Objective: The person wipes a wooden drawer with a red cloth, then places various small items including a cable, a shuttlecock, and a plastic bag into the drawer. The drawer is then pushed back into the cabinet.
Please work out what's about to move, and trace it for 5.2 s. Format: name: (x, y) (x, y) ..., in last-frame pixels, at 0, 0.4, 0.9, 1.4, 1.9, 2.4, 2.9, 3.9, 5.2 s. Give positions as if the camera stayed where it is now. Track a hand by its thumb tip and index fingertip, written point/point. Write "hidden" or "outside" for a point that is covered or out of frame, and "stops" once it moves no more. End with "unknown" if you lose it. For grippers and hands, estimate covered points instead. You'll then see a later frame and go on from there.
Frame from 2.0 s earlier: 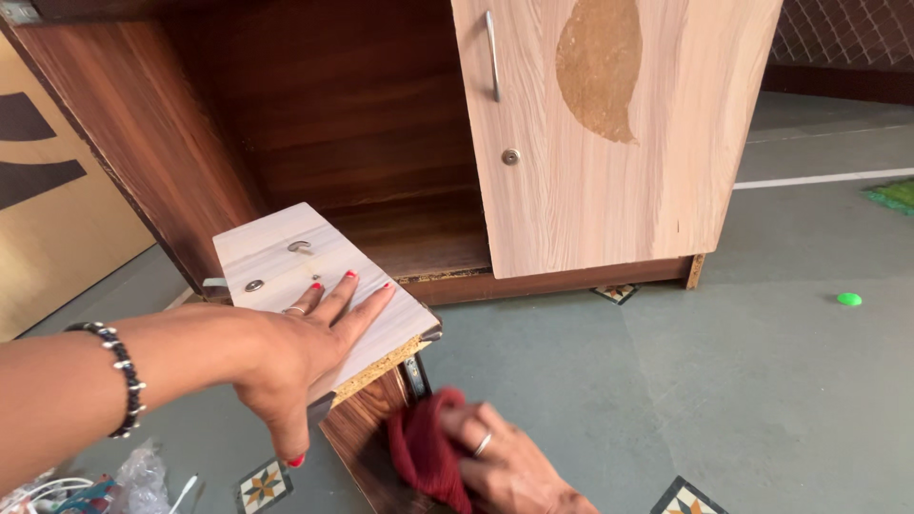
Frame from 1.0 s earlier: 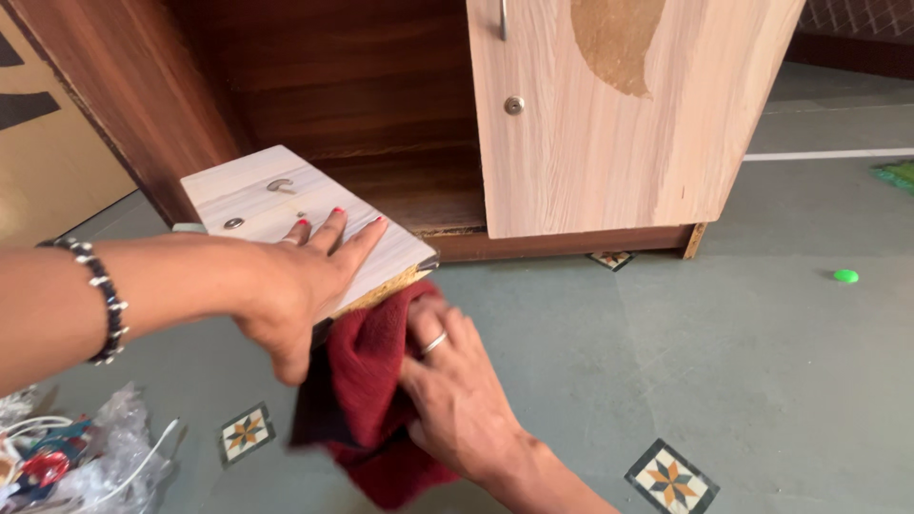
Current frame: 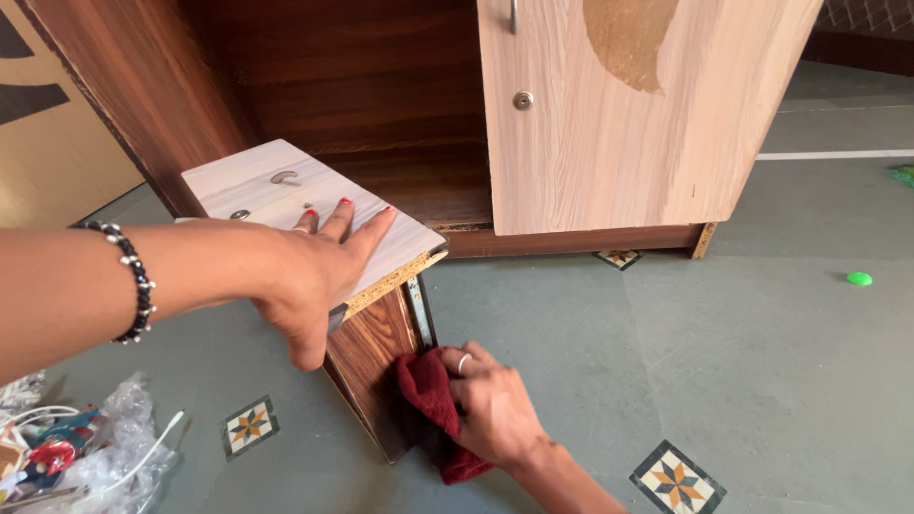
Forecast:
wooden drawer: (340, 297) (333, 297) (328, 303) (331, 291) (337, 294) (333, 295) (336, 295) (323, 302) (290, 332)
red cloth: (431, 407) (398, 430) (354, 405) (349, 379) (384, 402) (418, 428) (422, 415) (441, 421) (390, 439)
left hand: (300, 368)/(380, 204) (293, 364)/(379, 203) (287, 373)/(379, 214) (296, 364)/(380, 205) (298, 368)/(379, 212) (296, 359)/(375, 203) (298, 358)/(375, 205) (319, 352)/(369, 207) (293, 255)/(294, 235)
right hand: (436, 411)/(417, 384) (434, 433)/(423, 415) (400, 435)/(378, 416) (398, 410)/(374, 380) (413, 420)/(400, 405) (439, 442)/(430, 431) (442, 423)/(417, 390) (500, 444)/(476, 424) (416, 291)/(342, 197)

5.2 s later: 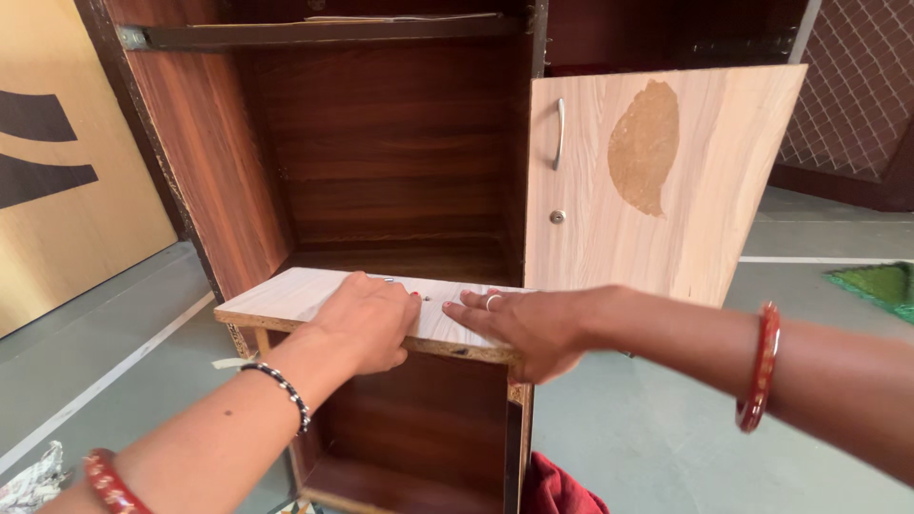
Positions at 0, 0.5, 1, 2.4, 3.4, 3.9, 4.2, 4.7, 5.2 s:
wooden drawer: (400, 414) (397, 454) (384, 489) outside outside outside outside outside outside
red cloth: (560, 490) (560, 490) (560, 490) outside outside outside outside outside outside
left hand: (395, 344)/(392, 327) (394, 381)/(377, 378) (378, 415)/(367, 406) outside/(493, 471) outside/(217, 459) outside/(141, 484) outside outside outside
right hand: (514, 379)/(447, 299) (534, 391)/(451, 340) (483, 415)/(443, 382) outside/(545, 499) outside/(329, 486) outside outside/(275, 513) outside outside

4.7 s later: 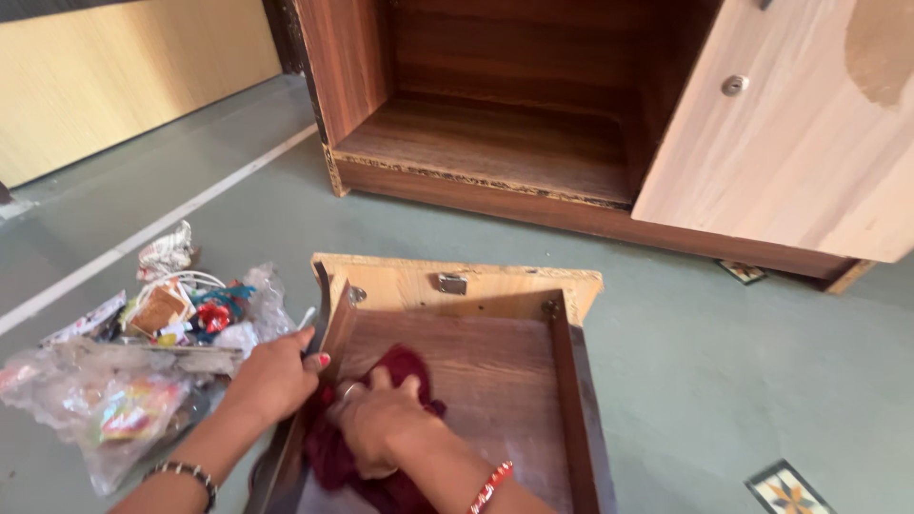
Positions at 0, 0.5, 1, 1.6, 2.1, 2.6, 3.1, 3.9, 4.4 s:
wooden drawer: (446, 400) (431, 411) (444, 388) (428, 398) (428, 390) (431, 397) (431, 384) (438, 289) (440, 276)
red cloth: (368, 435) (478, 473) (405, 388) (475, 410) (449, 453) (321, 491) (468, 499) (527, 345) (678, 383)
left hand: (321, 359)/(308, 329) (318, 371)/(306, 339) (318, 372)/(298, 342) (300, 365)/(292, 340) (305, 359)/(303, 340) (318, 356)/(303, 331) (320, 341)/(310, 323) (401, 329)/(398, 301) (526, 288)/(530, 234)
right hand: (377, 465)/(339, 420) (509, 456)/(472, 484) (388, 416)/(351, 371) (479, 386)/(508, 327) (464, 510)/(490, 477) outside/(361, 507) outside/(498, 485) (566, 348)/(529, 299) (768, 278)/(687, 243)

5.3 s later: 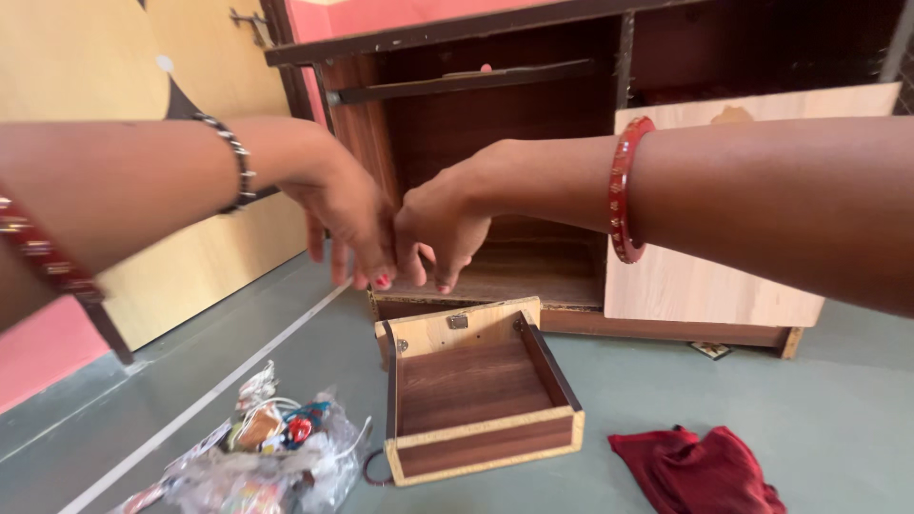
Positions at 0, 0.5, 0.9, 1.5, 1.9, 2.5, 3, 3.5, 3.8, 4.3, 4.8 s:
white cable: (271, 408) (271, 408) (372, 452) (362, 480) (358, 493) (327, 498) (318, 296) (331, 313) (369, 317) (382, 283) (404, 300)
left hand: (383, 283)/(393, 278) (370, 368)/(379, 366) (359, 426)/(361, 424) (345, 455)/(345, 449) (332, 429)/(336, 432) (310, 415)/(313, 427) (287, 257)/(284, 279) (350, 269)/(363, 264) (356, 281)/(355, 291) (331, 207)/(353, 217) (335, 251)/(329, 291)
right hand: (447, 292)/(423, 280) (433, 350)/(417, 345) (390, 409)/(390, 415) (372, 433)/(371, 430) (370, 447)/(364, 447) (353, 480)/(336, 479) (331, 262)/(320, 265) (350, 276)/(327, 270) (353, 272)/(345, 279) (355, 237)/(361, 263) (346, 279)/(353, 280)

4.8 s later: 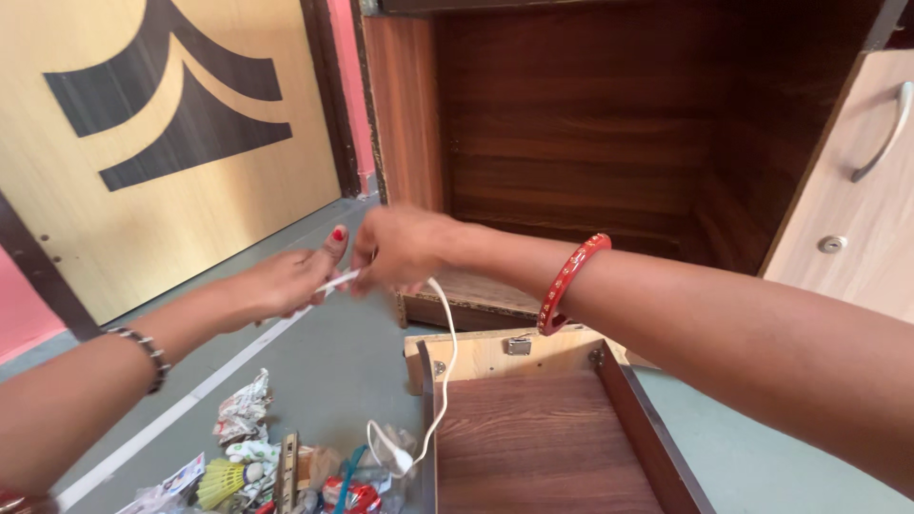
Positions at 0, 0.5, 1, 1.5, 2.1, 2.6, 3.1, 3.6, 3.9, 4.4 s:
white cable: (436, 293) (404, 280) (425, 293) (449, 284) (488, 296) (450, 265) (506, 283) (526, 358) (541, 402) (539, 389)
left hand: (341, 236)/(329, 296) (371, 126)/(398, 135) (391, 283)/(385, 352) (447, 203)/(462, 250) (480, 251)/(491, 281) (459, 202)/(447, 206) (483, 244)/(488, 271) (498, 351)/(497, 375) (432, 417)/(419, 431) (350, 484)/(344, 492)
right hand: (358, 291)/(368, 290) (370, 327)/(374, 321) (440, 298)/(436, 296) (424, 332)/(424, 332) (485, 328)/(462, 282) (451, 415)/(443, 426) (494, 253)/(475, 289) (521, 349)/(524, 365) (540, 425)/(555, 393) outside/(377, 463)

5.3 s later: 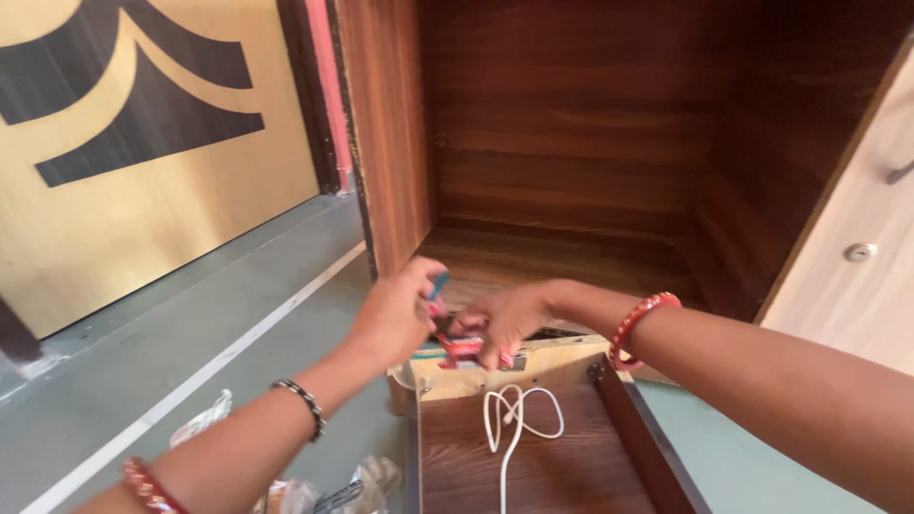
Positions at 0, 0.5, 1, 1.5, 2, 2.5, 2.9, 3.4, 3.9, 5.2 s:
blue-framed safety glasses: (433, 307) (485, 410) (476, 424) (481, 423) (476, 465) stops
small red packet: (466, 347) (516, 377) (489, 350) (531, 385) (499, 381) (494, 383) (488, 385) (488, 385) (488, 385) hidden
slim white tool: hidden hidden hidden hidden hidden (343, 513) (319, 490) (386, 425) (471, 470) (471, 470)
white charger block: outside outside outside outside outside outside outside outside outside (365, 457)
left hand: (422, 312)/(440, 273) (453, 406)/(465, 398) (440, 456)/(461, 395) (457, 410)/(457, 407) (449, 389)/(450, 372) (373, 404)/(371, 376) (297, 510)/(306, 479) (326, 469)/(336, 445) (318, 501)/(321, 493) (357, 433)/(369, 396)
right hand: (492, 372)/(453, 351) (530, 404)/(506, 371) (482, 359)/(496, 358) (504, 388)/(503, 401) (514, 395)/(489, 361) (411, 395)/(404, 396) (365, 502)/(353, 503) (417, 408)/(407, 411) (378, 484)/(353, 489) (404, 444)/(367, 428)

